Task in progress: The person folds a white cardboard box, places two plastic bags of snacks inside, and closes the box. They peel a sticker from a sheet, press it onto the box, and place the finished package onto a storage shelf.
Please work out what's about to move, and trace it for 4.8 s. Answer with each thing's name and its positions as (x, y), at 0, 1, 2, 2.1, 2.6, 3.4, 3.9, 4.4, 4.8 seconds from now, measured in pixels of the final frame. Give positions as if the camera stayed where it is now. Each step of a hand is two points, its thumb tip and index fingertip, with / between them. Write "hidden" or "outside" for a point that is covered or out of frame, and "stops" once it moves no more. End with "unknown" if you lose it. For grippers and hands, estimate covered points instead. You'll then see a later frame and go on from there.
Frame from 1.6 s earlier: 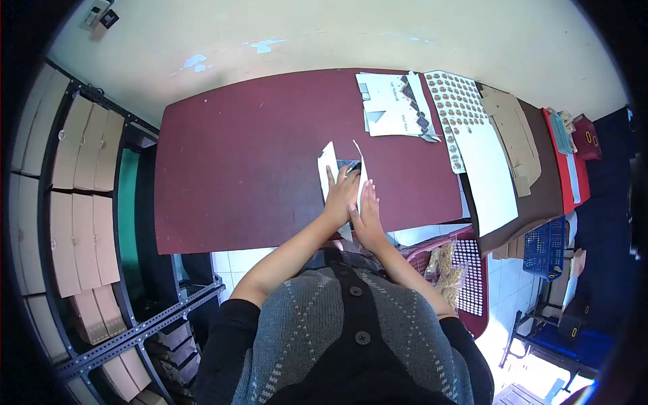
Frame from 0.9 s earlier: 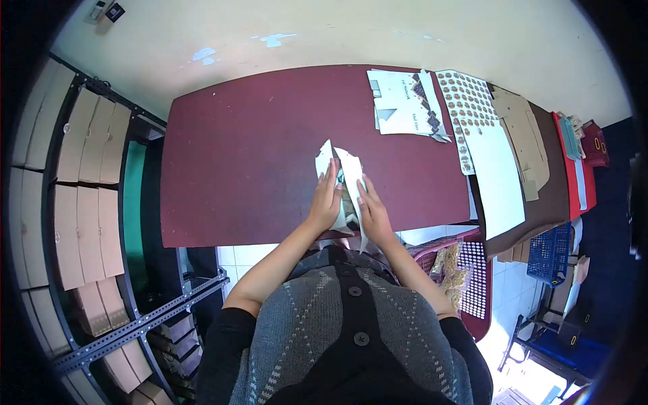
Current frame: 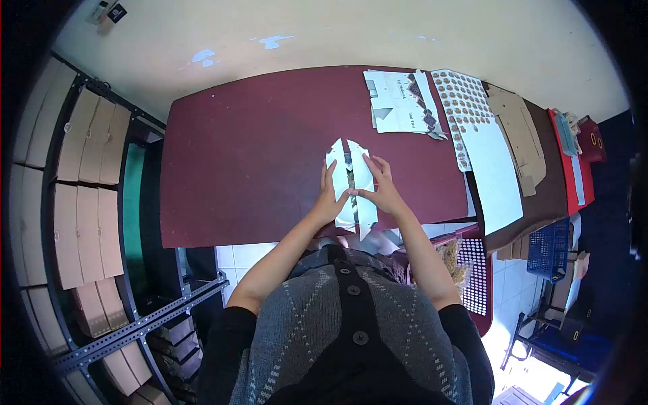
left hand: (349, 192)/(333, 162) (349, 201)/(340, 175) (352, 166)/(341, 134) (351, 165)/(332, 132) (353, 168)/(330, 131) (342, 154)/(328, 134) (342, 155)/(338, 158) (344, 155)/(345, 155) (341, 152)/(340, 152)
right hand: (355, 193)/(365, 155) (352, 164)/(353, 148) (349, 151)/(350, 156) (348, 150)/(349, 157) (349, 150)/(352, 159) (349, 152)/(348, 149) (352, 157)/(342, 145) (348, 148)/(349, 151) (363, 142)/(355, 144)

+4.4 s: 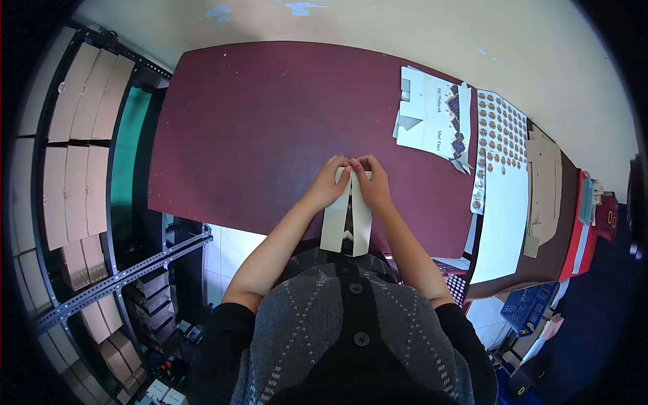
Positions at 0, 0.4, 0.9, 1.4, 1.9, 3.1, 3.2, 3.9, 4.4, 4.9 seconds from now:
white cardboard gift box: (347, 211) (349, 211) (349, 212) (349, 211) (348, 211) (343, 164) (342, 167) (346, 199) stops
left hand: (348, 169)/(350, 167) (346, 165)/(346, 162) (353, 171)/(349, 155) (353, 173)/(348, 158) (343, 173)/(344, 159) (348, 159)/(343, 130) (351, 156)/(346, 131) (345, 213)/(351, 186) (343, 202)/(343, 187) (342, 205)/(341, 188)
right hand: (355, 162)/(357, 164) (375, 162)/(366, 160) (359, 168)/(356, 168) (363, 162)/(359, 168) (357, 166)/(360, 170) (343, 205)/(348, 174) (341, 204)/(350, 171) (353, 210)/(358, 186) (356, 205)/(355, 183) (355, 210)/(358, 193)

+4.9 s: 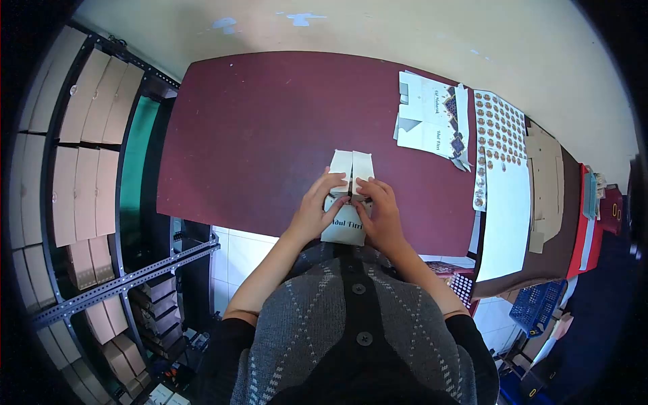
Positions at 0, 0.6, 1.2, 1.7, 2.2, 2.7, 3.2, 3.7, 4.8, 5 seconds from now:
white cardboard gift box: (347, 195) (349, 196) (354, 163) (350, 177) (349, 178) (349, 176) (350, 177) (348, 177) (347, 192) (345, 192)
left hand: (345, 200)/(343, 184) (340, 213)/(337, 200) (344, 214)/(341, 210) (329, 214)/(321, 193) (344, 201)/(338, 173) (345, 198)/(339, 172) (346, 197)/(340, 172) (347, 199)/(338, 172) (340, 201)/(339, 174) (338, 200)/(337, 174)
right hand: (358, 205)/(360, 188) (360, 213)/(359, 202) (358, 215)/(357, 207) (353, 220)/(360, 200) (356, 223)/(352, 200) (356, 218)/(341, 203) (352, 216)/(347, 199) (353, 215)/(377, 179) (355, 202)/(358, 177) (351, 200)/(353, 178)

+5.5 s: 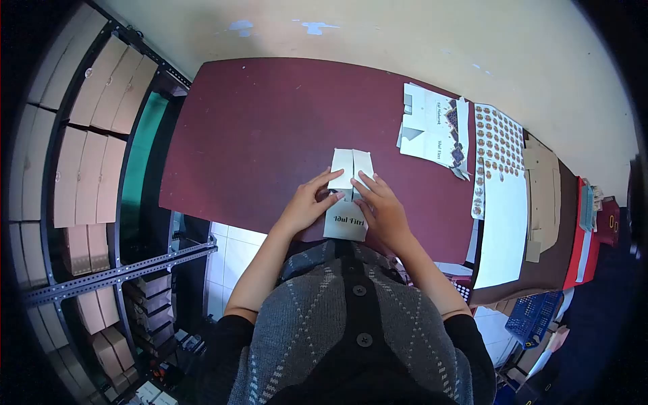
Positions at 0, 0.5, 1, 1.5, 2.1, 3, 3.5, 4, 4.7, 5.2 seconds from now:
white cardboard gift box: (348, 191) (354, 172) (355, 166) (355, 167) (351, 169) (351, 169) (351, 169) (351, 169) (351, 169) (357, 170)
round gold sticker: hidden hidden hidden hidden hidden (494, 183) (492, 182) (506, 187) (442, 187) (374, 178)
left hand: (341, 196)/(343, 172) (346, 204)/(346, 174) (342, 203)/(347, 185) (336, 184)/(334, 166) (442, 230)/(455, 221) (485, 212)/(492, 199) (481, 211)/(487, 199) (491, 204)/(501, 193) (435, 188)/(439, 179) (366, 189)/(336, 147)
right hand: (359, 201)/(356, 182) (360, 203)/(369, 169) (355, 204)/(376, 167) (366, 190)/(377, 168) (473, 208)/(474, 201) (495, 189)/(493, 184) (491, 191)/(491, 187) (509, 191)/(508, 192) (441, 195)/(443, 192) (375, 184)/(375, 184)

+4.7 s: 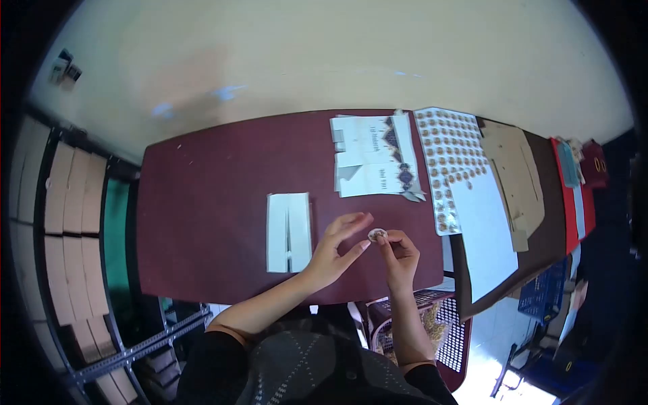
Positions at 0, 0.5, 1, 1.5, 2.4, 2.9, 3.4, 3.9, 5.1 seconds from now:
white cardboard gift box: (289, 233) (295, 232) (294, 232) (293, 232) (295, 232) (297, 231) (299, 231) (322, 237) outside
round gold sticker: (377, 235) (307, 240) (286, 233) (289, 231) (291, 232) (295, 230) (297, 231) (325, 231) outside
left hand: (364, 244)/(369, 229) (304, 253)/(268, 217) (302, 253)/(265, 216) (303, 252)/(266, 215) (303, 252)/(266, 217) (308, 254)/(268, 215) (276, 234)/(271, 216) (290, 264)/(295, 249) outside/(407, 398)
right hand: (378, 243)/(379, 240) (312, 246)/(312, 246) (293, 234)/(300, 233) (293, 232)/(302, 233) (289, 234)/(309, 241) (296, 222)/(325, 213) (326, 224)/(332, 217) (354, 256)/(341, 250) outside

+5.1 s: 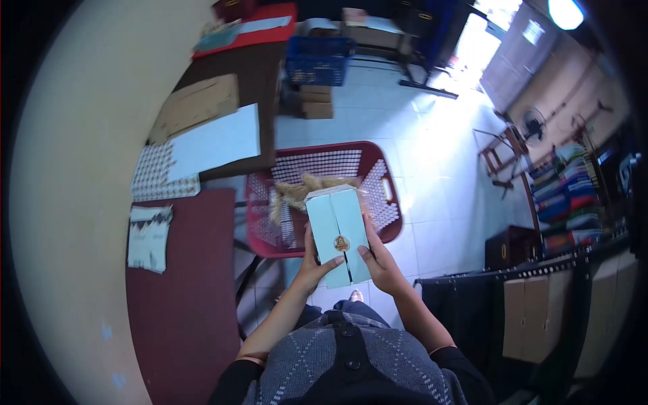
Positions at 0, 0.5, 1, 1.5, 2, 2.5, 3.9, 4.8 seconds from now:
white cardboard gift box: (339, 236) (473, 260) (494, 309) (490, 369) (512, 402) (519, 397) (528, 395) (528, 395)
round gold sticker: (341, 243) (463, 274) (482, 316) (484, 369) (515, 398) (526, 392) (532, 395) (532, 395)
left hand: (343, 262)/(314, 225) (458, 289)/(454, 258) (470, 325)/(480, 293) (477, 376)/(492, 349) (510, 403)/(510, 389) (505, 400)/(524, 391) outside outside
right hand: (358, 250)/(363, 216) (475, 278)/(489, 263) (495, 319)/(501, 320) (479, 389)/(483, 388) outside outside outside outside

